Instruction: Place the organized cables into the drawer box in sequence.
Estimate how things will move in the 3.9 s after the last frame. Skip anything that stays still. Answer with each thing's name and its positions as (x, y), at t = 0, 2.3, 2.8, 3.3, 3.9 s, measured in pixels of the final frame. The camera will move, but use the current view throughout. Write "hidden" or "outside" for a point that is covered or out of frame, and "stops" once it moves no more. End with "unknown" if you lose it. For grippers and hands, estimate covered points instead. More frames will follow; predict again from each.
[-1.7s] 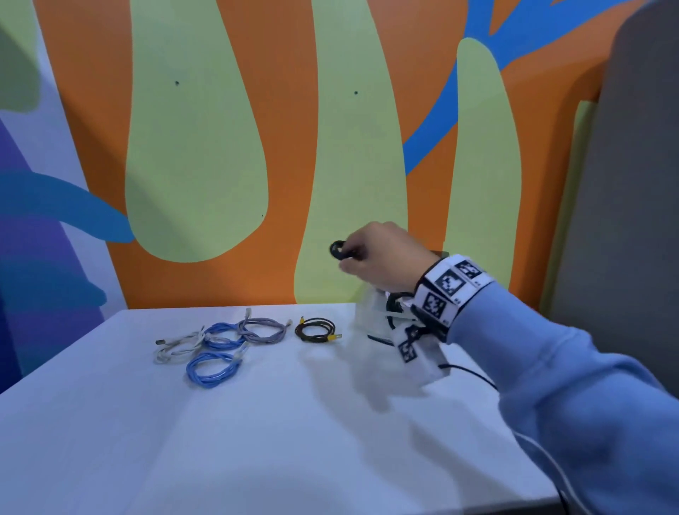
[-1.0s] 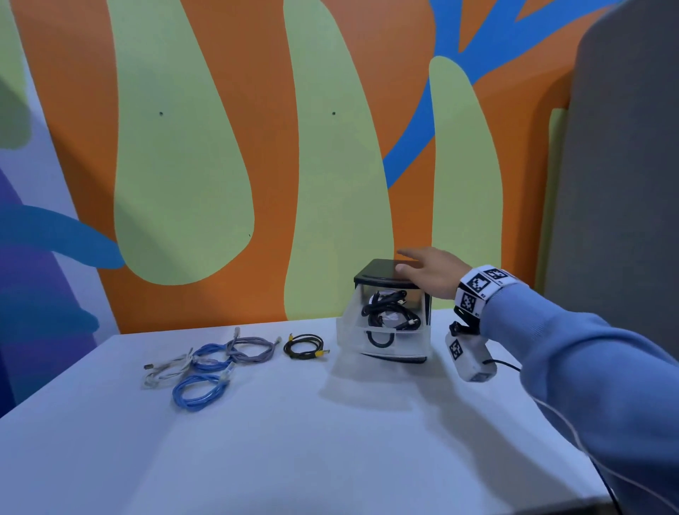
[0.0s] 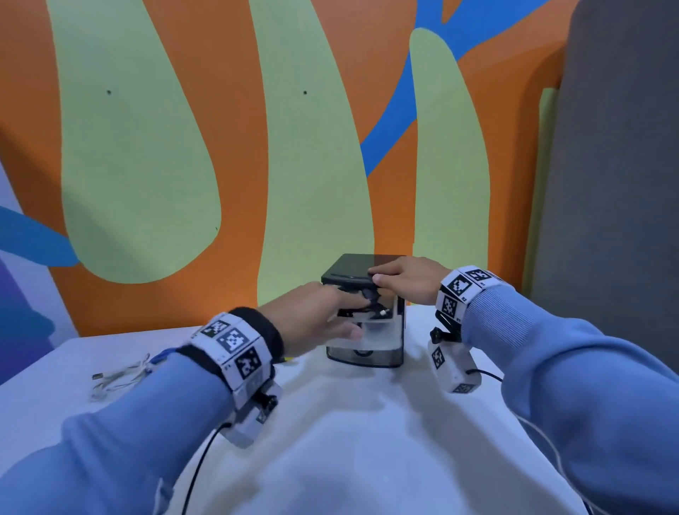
clear plastic drawer with black handle: (366, 322) hidden (355, 297) stops

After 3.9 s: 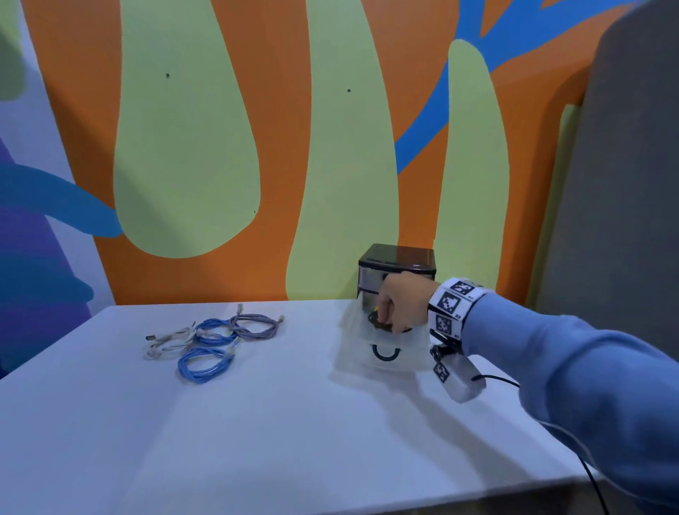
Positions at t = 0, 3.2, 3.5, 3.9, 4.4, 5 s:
clear plastic drawer with black handle: (386, 343) (386, 343) (409, 341) (409, 334) (407, 322) (407, 312)

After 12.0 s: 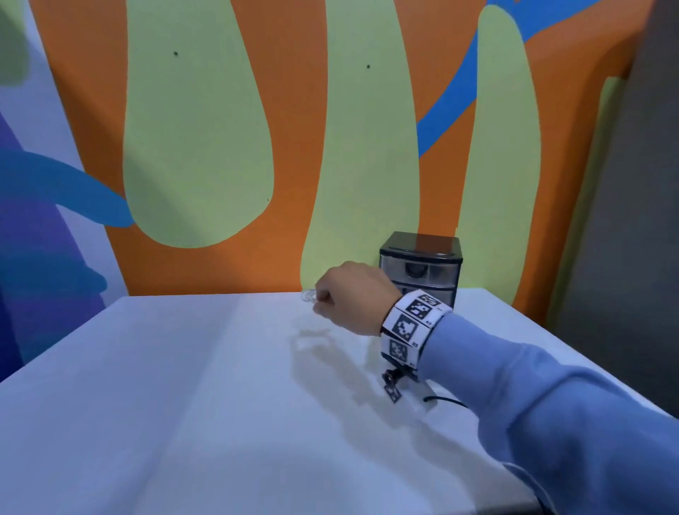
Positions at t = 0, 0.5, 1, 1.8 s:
clear plastic drawer with black handle: hidden (414, 351) (414, 351) (428, 324)

